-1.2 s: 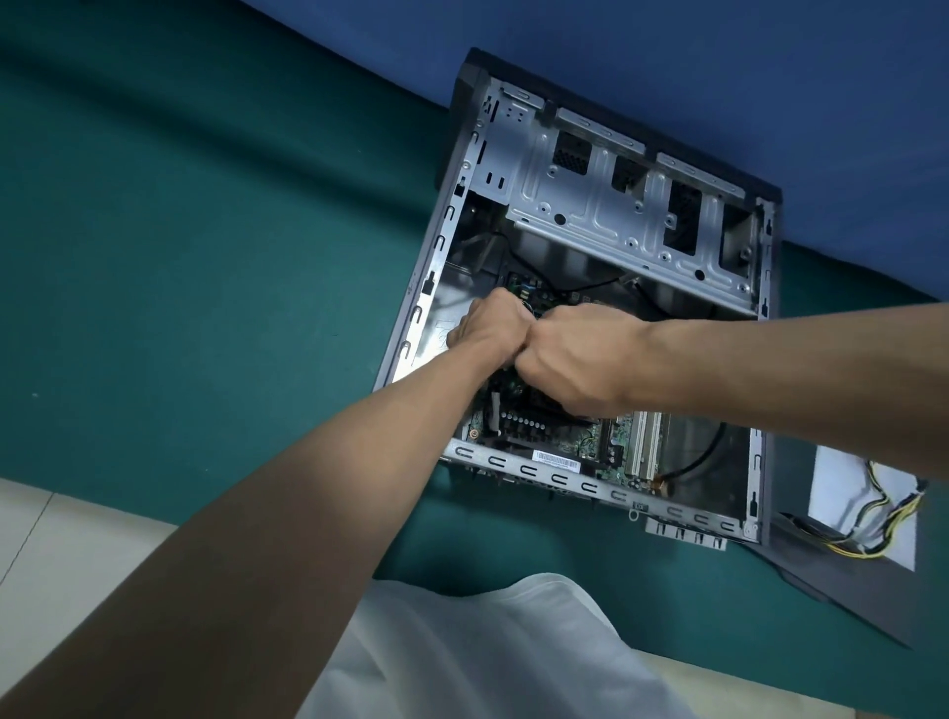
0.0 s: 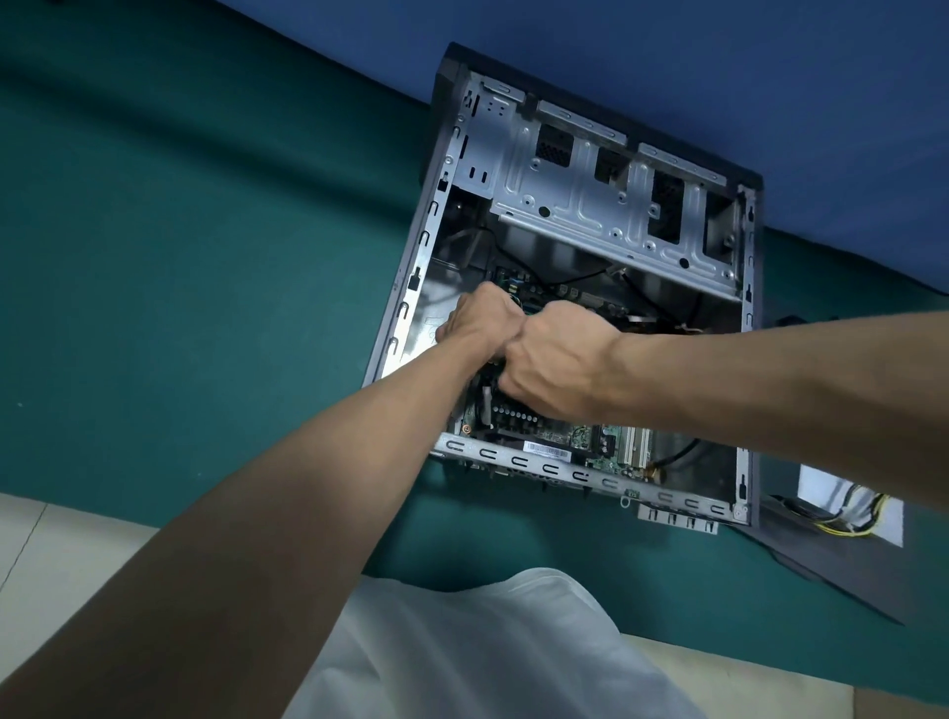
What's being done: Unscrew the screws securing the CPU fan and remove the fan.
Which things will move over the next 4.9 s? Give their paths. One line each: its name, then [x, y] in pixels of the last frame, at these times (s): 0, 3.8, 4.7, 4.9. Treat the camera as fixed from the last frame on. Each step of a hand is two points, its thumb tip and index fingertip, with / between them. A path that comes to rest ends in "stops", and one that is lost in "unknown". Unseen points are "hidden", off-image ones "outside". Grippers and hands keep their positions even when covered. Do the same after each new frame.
yellow-handled screwdriver: hidden [556, 351] [490, 320] [493, 313]
left hand: [496, 329]/[514, 340] [522, 317]/[525, 322] [458, 376]/[488, 341] [442, 385]/[488, 333]
right hand: [511, 367]/[550, 377] [570, 338]/[579, 344] [497, 319]/[494, 312] [514, 313]/[513, 322]

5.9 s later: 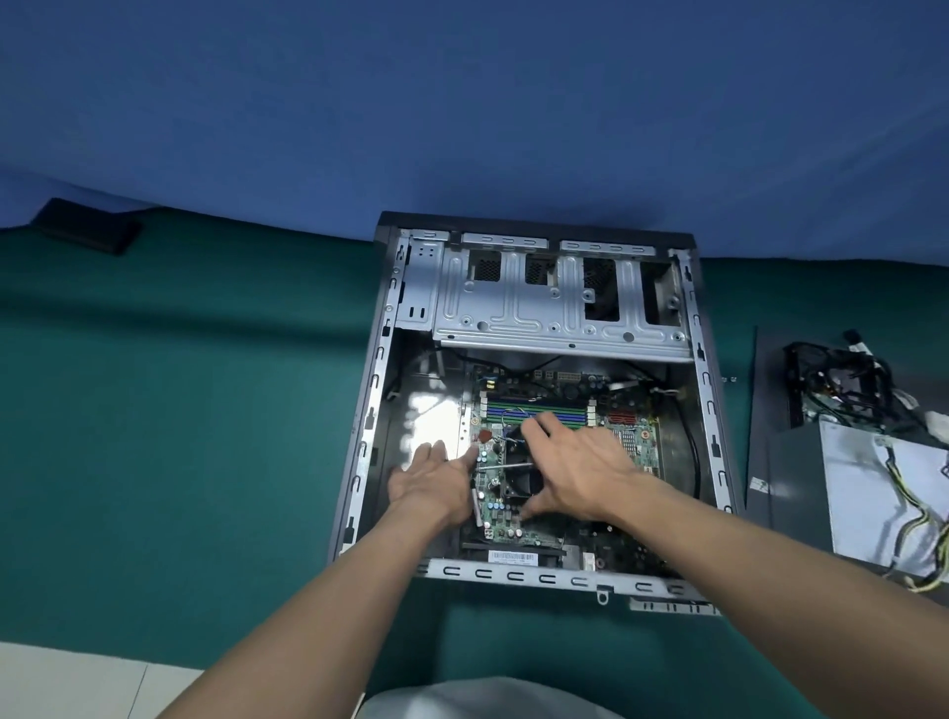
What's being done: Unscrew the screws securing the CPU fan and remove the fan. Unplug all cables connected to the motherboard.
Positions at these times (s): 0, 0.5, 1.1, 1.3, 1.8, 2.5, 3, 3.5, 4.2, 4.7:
black CPU fan with heatsink: [534, 471] [644, 429] [778, 513] [785, 501] [831, 504] [836, 513] stops
yellow-handled screwdriver: [528, 465] [679, 419] [814, 497] [810, 495] [851, 486] [732, 468] [753, 467] [785, 465] stops
green RAM stick: [537, 406] [537, 406] [537, 406] [537, 406] [537, 406] [537, 406] [537, 406] [537, 406] [529, 403] [562, 389]
gray power supply with cables: [875, 495] [875, 495] [875, 495] [875, 495] outside stops
left hand: [434, 492]/[474, 435] [524, 477]/[507, 454] [655, 504]/[617, 513] [648, 501]/[615, 524] [648, 502]/[618, 526] [643, 499]/[612, 525] [612, 469]/[599, 468] [486, 393]/[476, 391] [467, 393]/[474, 389] [514, 451]/[493, 402]
right hand: [519, 514]/[534, 436] [587, 462]/[651, 416] [740, 499]/[807, 502] [745, 496]/[819, 502] [784, 489]/[866, 490] [717, 501]/[724, 474] [754, 425]/[750, 411] [612, 412]/[603, 402] [587, 405]/[583, 405] [633, 407]/[620, 403]

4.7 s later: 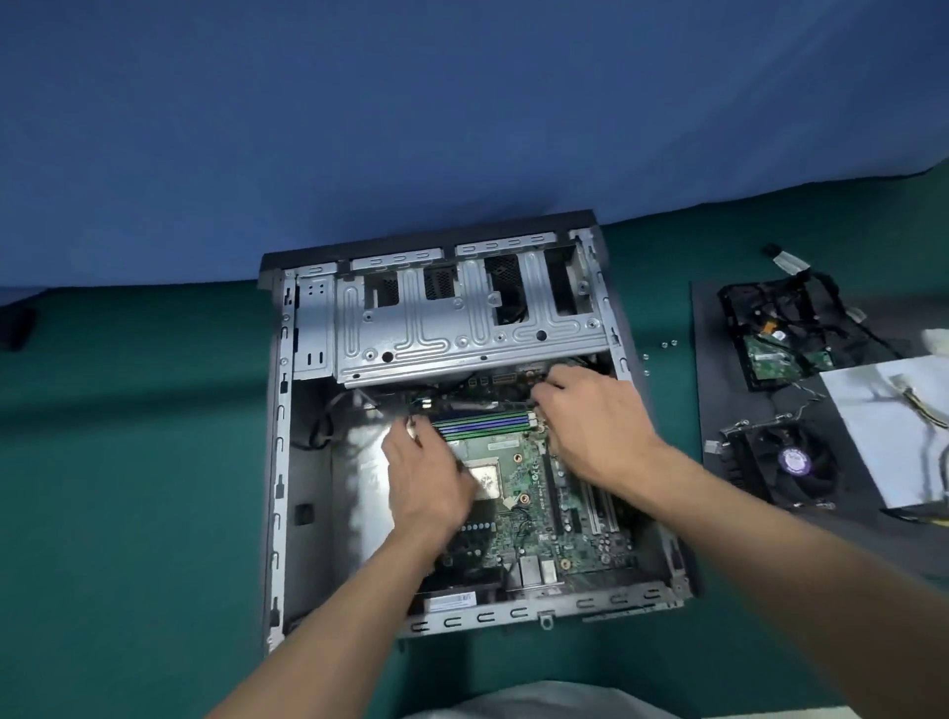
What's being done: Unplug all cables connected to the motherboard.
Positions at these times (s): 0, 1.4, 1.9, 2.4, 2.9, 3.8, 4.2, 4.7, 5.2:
green RAM stick: [482, 405] [690, 407] stops
thick black cable: hidden hidden hidden hidden hidden hidden [544, 456] [537, 463] [620, 506]
left hand: [456, 472]/[427, 425] [564, 505]/[537, 483] [586, 511]/[602, 512] [626, 494]/[618, 510] [618, 494]/[627, 501] [616, 508]/[623, 516] [486, 473]/[500, 463] [492, 472]/[503, 458] [569, 458]/[569, 453]
right hand: [556, 409]/[544, 406] [654, 402]/[636, 425] [645, 436]/[638, 462] [643, 437]/[644, 464] [646, 435]/[645, 459] [642, 437]/[650, 463] [645, 434]/[647, 457] [644, 434]/[648, 460] [628, 375]/[636, 408]

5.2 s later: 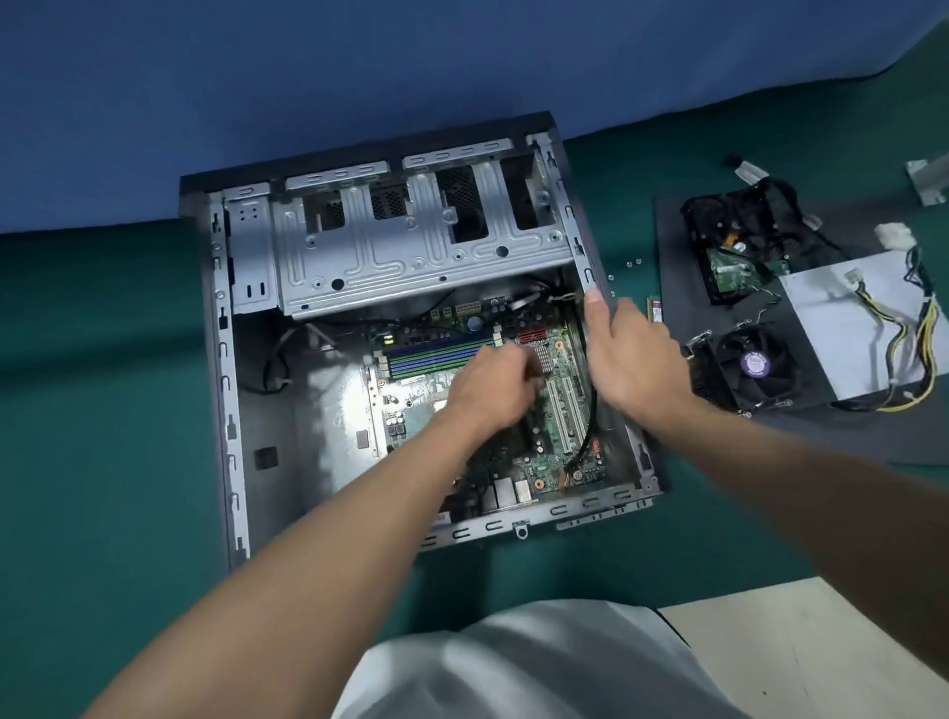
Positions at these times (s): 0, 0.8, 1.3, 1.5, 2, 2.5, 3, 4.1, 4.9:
thin black cable with white tag: [274, 368] [274, 368] [274, 368] [274, 368] [274, 368] [274, 368] [274, 368] [274, 368] [342, 388]
black cable with yellow connector: hidden hidden hidden hidden hidden hidden [535, 298] [539, 377] [539, 377]
left hand: [538, 380]/[538, 376] [561, 315]/[562, 308] [560, 320]/[562, 329] [558, 314]/[557, 334] [555, 308]/[554, 312] [401, 327]/[397, 322] [520, 359]/[541, 313] [530, 309]/[533, 316] [533, 304]/[538, 311]

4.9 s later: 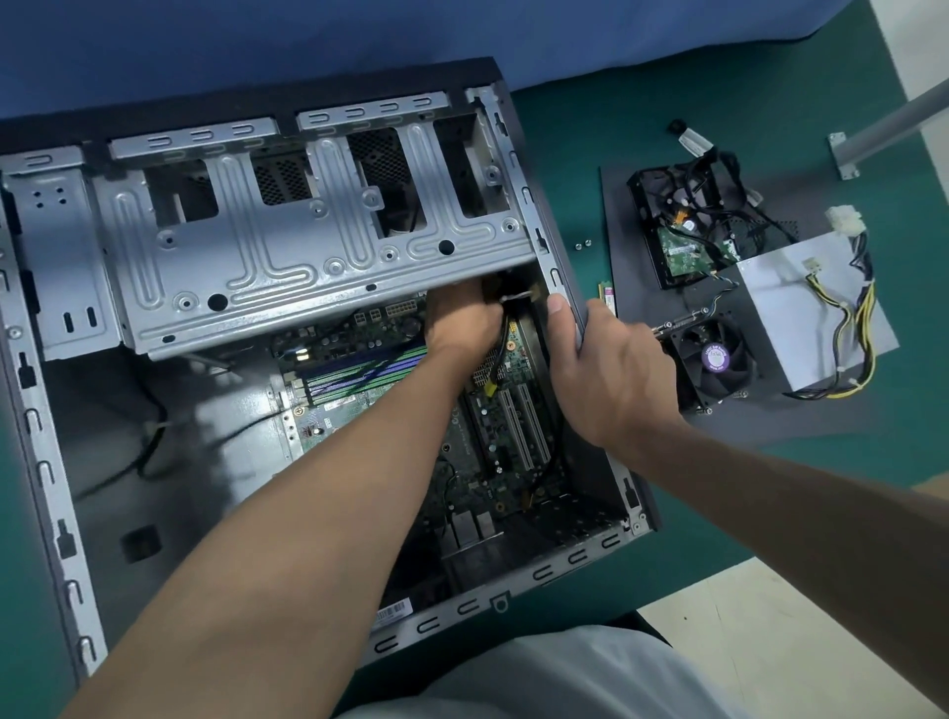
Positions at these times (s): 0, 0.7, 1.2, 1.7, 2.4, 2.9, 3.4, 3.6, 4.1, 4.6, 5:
thin black cable with white tag: [245, 427] [340, 424] [462, 412] [407, 488] [295, 555] stops
left hand: [478, 299]/[484, 307] [461, 305]/[466, 329] [465, 438]/[464, 385] [384, 537]/[354, 579] [209, 528]/[158, 482] [157, 533]/[126, 468] [162, 533]/[142, 487] [161, 533]/[146, 493] [162, 534]/[152, 493] [167, 534]/[150, 509] [429, 487]/[413, 486]
right hand: [552, 300]/[579, 342] [555, 295]/[579, 322] [559, 292]/[580, 310] [561, 325]/[583, 294] [358, 367]/[346, 344] [292, 361]/[298, 364] [270, 360]/[285, 352] [285, 369]/[293, 369] [329, 377]/[337, 374] [457, 453]/[444, 414] [526, 403]/[525, 394]

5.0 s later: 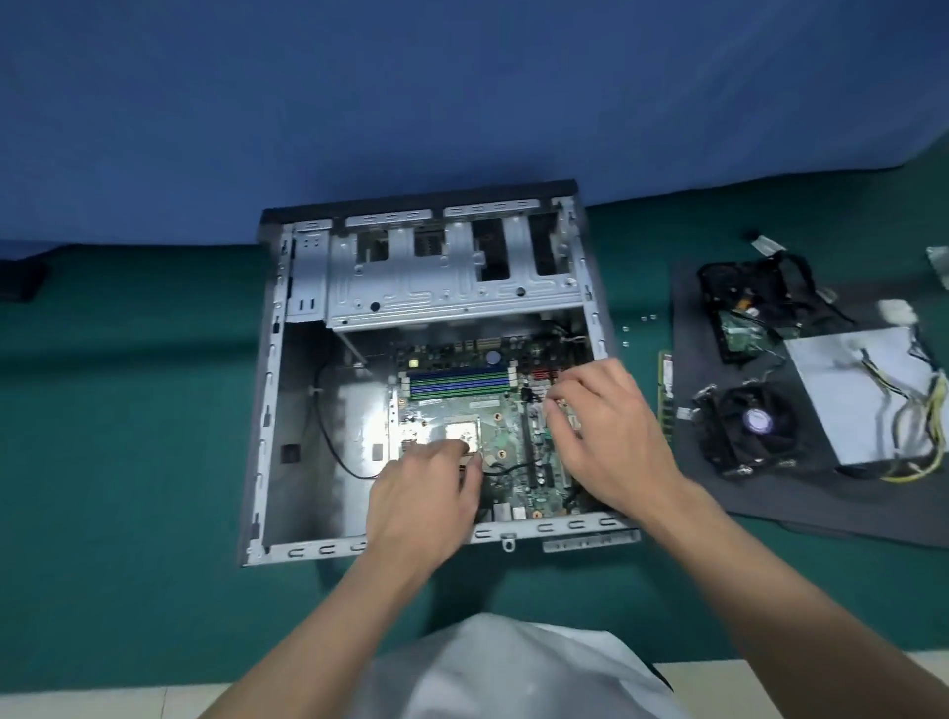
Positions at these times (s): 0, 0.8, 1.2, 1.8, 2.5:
metal tweezers: hidden [616, 427] [666, 400] [430, 360] [405, 333]
left hand: [474, 448]/[465, 454] [509, 452]/[496, 466] [485, 443]/[473, 431] [319, 392]/[279, 330] [313, 404]/[265, 331]
right hand: [553, 398]/[555, 394] [658, 465]/[635, 450] [662, 403]/[667, 410] [423, 359]/[425, 357] [420, 342]/[420, 367]

